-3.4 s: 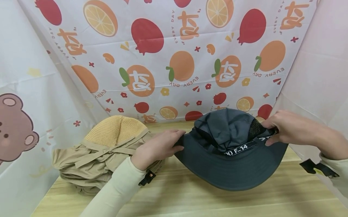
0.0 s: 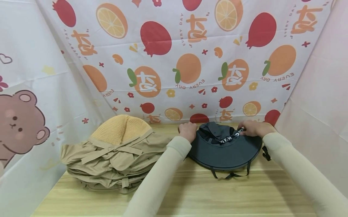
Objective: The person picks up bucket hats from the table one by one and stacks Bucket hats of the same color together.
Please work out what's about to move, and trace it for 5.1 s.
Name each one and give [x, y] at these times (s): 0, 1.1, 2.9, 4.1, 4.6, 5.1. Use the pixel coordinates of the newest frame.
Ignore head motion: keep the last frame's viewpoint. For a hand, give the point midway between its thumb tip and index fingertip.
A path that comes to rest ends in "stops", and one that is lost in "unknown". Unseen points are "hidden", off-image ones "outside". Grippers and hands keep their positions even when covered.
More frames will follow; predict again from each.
left hand: [186, 131] [200, 150] stops
right hand: [231, 132] [225, 139] [225, 132] [216, 149] [216, 148] unknown

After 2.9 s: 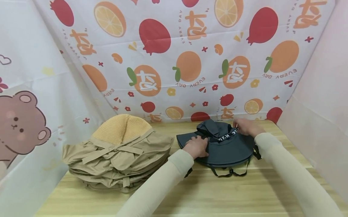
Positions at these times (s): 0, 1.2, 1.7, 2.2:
right hand: [226, 130] [217, 147] [217, 146] unknown

